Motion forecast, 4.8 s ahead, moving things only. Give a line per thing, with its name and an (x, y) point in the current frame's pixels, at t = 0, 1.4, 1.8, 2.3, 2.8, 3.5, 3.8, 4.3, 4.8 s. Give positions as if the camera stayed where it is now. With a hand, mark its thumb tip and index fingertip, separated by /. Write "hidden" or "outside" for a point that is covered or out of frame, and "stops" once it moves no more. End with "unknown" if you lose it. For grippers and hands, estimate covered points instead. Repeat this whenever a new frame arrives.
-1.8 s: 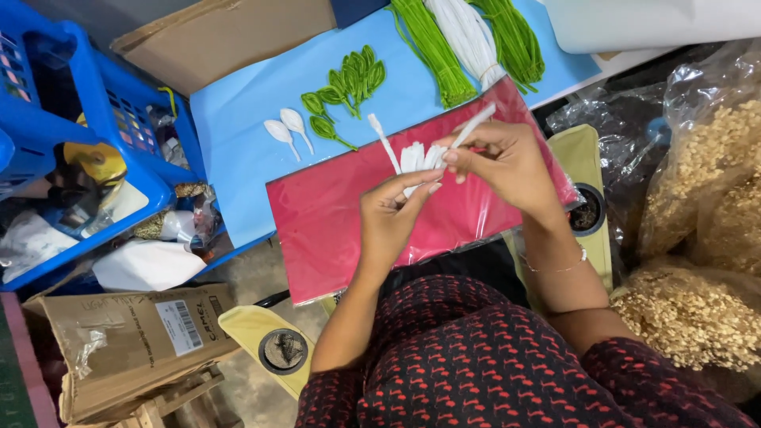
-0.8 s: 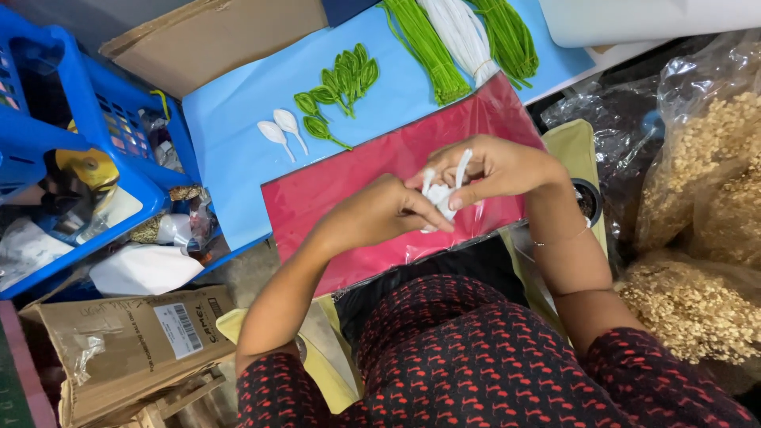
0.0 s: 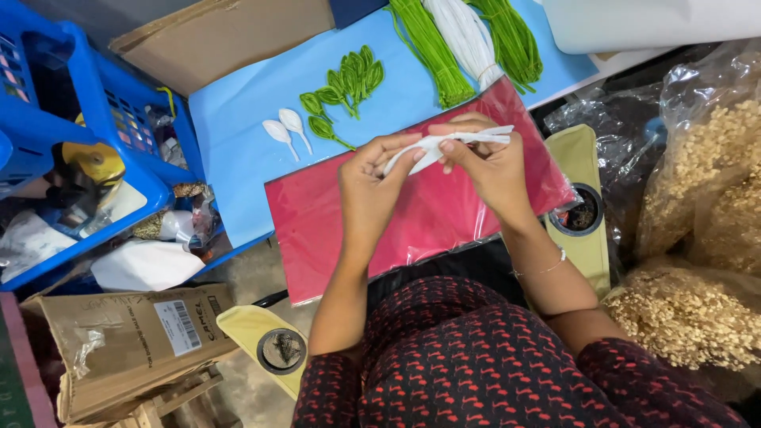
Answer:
white pipe cleaner petal: (433, 147) (446, 130) (447, 121) (439, 131) (435, 135) (431, 141) (453, 114) (452, 119) (456, 114)
left hand: (421, 151)/(417, 136) (441, 138)/(430, 128) (445, 134)/(426, 127) (445, 138)/(432, 131) (445, 147)/(430, 134) (441, 160)/(431, 125) (415, 134)/(401, 81) (432, 125)/(429, 112) (440, 119)/(447, 112)
right hand: (441, 143)/(437, 128) (452, 119)/(472, 114) (464, 106)/(484, 102) (440, 130)/(449, 112) (440, 130)/(454, 128) (432, 132)/(443, 129) (467, 98)/(470, 89) (455, 112)/(460, 99) (449, 118)/(463, 104)

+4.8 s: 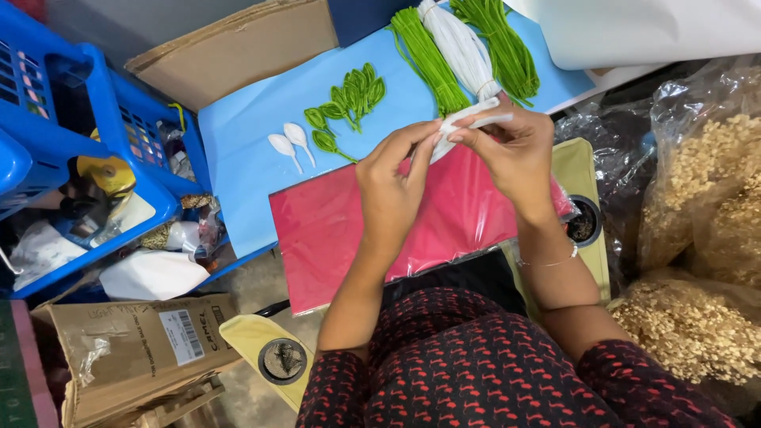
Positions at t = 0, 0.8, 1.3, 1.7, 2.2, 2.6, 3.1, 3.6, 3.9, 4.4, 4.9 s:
white pipe cleaner petal: (451, 130) (446, 136) (441, 134) (443, 134) (441, 128) (446, 139) (433, 149) (424, 173) (417, 171) (426, 189) (433, 162)
left hand: (435, 134)/(441, 128) (436, 138)/(440, 134) (438, 164)/(430, 130) (430, 160)/(428, 121) (417, 177)/(409, 139) (413, 171)/(408, 165) (428, 175)/(432, 170) (417, 202)/(435, 196) (419, 190)/(434, 182) (422, 213)/(439, 210) (422, 191)/(437, 182)
right hand: (445, 133)/(457, 120) (435, 136)/(443, 118) (444, 119)/(452, 112) (446, 116)/(453, 109) (457, 112)/(460, 106) (467, 124)/(469, 115) (444, 139)/(452, 131) (426, 167)/(427, 157) (423, 168)/(422, 145) (420, 190)/(412, 172) (433, 156)/(439, 148)

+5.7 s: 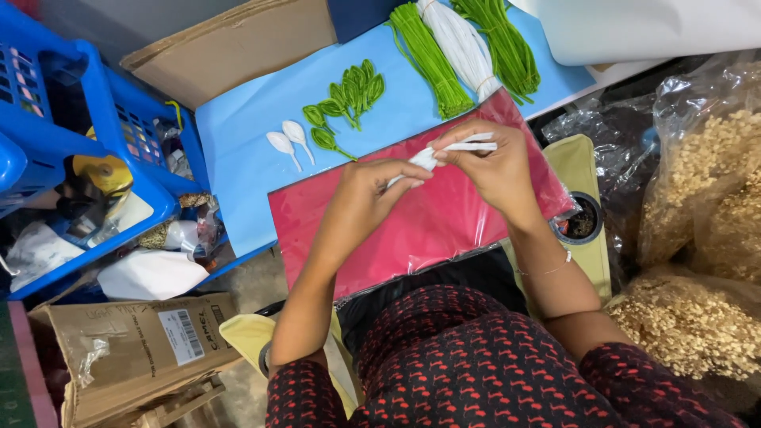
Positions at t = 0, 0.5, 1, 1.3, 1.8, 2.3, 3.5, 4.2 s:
white pipe cleaner petal: (427, 158) (416, 156) (414, 151) (432, 180) (431, 245) (409, 196) (411, 148) (427, 129)
left hand: (417, 185)/(430, 180) (420, 180)/(432, 171) (420, 179)/(431, 164) (435, 208)/(448, 198) (439, 261)/(448, 248) (415, 215)/(425, 202) (412, 171)/(424, 160) (414, 123)/(415, 99)
right hand: (430, 152)/(437, 143) (424, 156)/(426, 132) (446, 148)/(443, 146) (451, 159)/(446, 149) (443, 234)/(437, 228) (416, 196)/(408, 183) (414, 148)/(413, 133) (437, 123)/(441, 115)

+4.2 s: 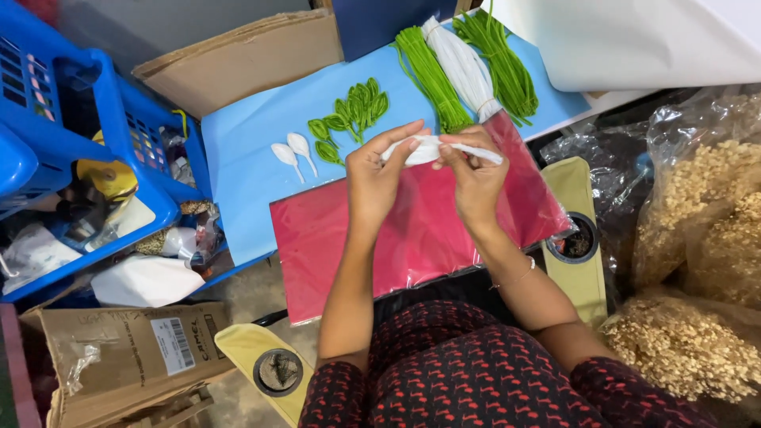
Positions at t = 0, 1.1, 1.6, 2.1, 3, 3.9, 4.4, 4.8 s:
white pipe cleaner petal: (430, 147) (432, 141) (426, 160) (430, 158) (440, 157) (437, 177) (436, 161) (436, 163)
left hand: (418, 142)/(420, 119) (433, 141)/(420, 115) (429, 183)/(438, 175) (431, 172)/(419, 148) (442, 175)/(445, 164) (435, 180)/(439, 166) (437, 163)/(436, 153) (439, 166)/(438, 155)
right hand: (441, 143)/(444, 135) (445, 137)/(447, 132) (426, 158)/(429, 151) (431, 155)/(432, 150) (444, 153)/(443, 145) (440, 171)/(441, 164) (441, 159)/(447, 156) (446, 163)/(447, 158)

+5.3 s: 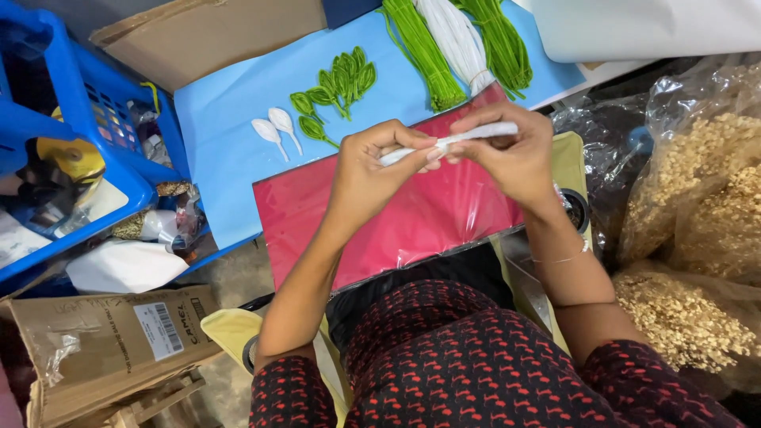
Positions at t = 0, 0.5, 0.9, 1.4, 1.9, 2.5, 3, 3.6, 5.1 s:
white pipe cleaner petal: (438, 144) (440, 172) (408, 181) (391, 175) (404, 121) (421, 161) (415, 169) (428, 188) (413, 188)
left hand: (438, 153)/(437, 140) (437, 174)/(441, 168) (421, 170)/(412, 174) (394, 153)/(386, 157) (402, 125)/(401, 110) (415, 155)/(422, 145) (413, 168)/(423, 161) (426, 192)/(433, 183) (410, 187)/(418, 179)
right hand: (450, 142)/(455, 129) (464, 135)/(456, 134) (405, 143)/(416, 152) (381, 142)/(387, 140) (420, 126)/(426, 123) (426, 154)/(430, 147) (426, 138)/(426, 148) (439, 150)/(434, 163) (412, 170)/(419, 166)

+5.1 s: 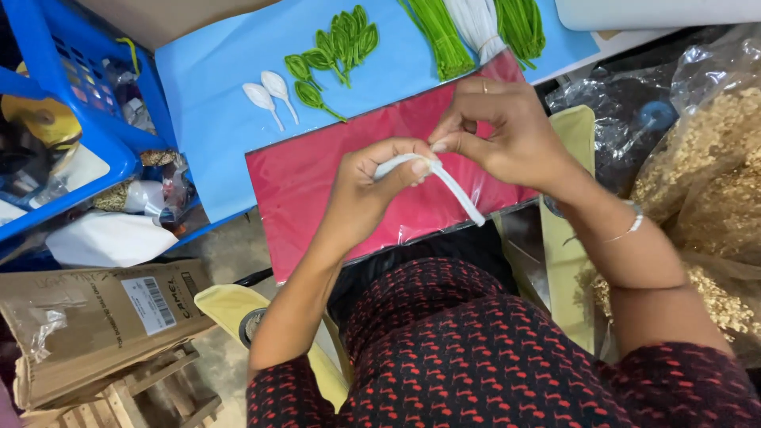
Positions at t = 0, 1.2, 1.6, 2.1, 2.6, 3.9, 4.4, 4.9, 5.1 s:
white pipe cleaner petal: (428, 164) (405, 110) (417, 118) (416, 109) (405, 90) (429, 126) (428, 100) (419, 118) (424, 126)
left hand: (426, 163)/(434, 155) (399, 118)/(400, 99) (423, 128)/(418, 114) (407, 113)/(411, 110) (396, 101)/(407, 96) (432, 127)/(434, 118) (424, 110)/(425, 90) (416, 117)/(422, 109) (421, 130)/(426, 122)
right hand: (428, 145)/(435, 141) (410, 117)/(418, 113) (427, 123)/(432, 115) (422, 109)/(428, 107) (409, 99)/(421, 93) (459, 83)/(440, 96) (439, 105)/(446, 97) (424, 115)/(429, 101) (431, 125)/(438, 126)

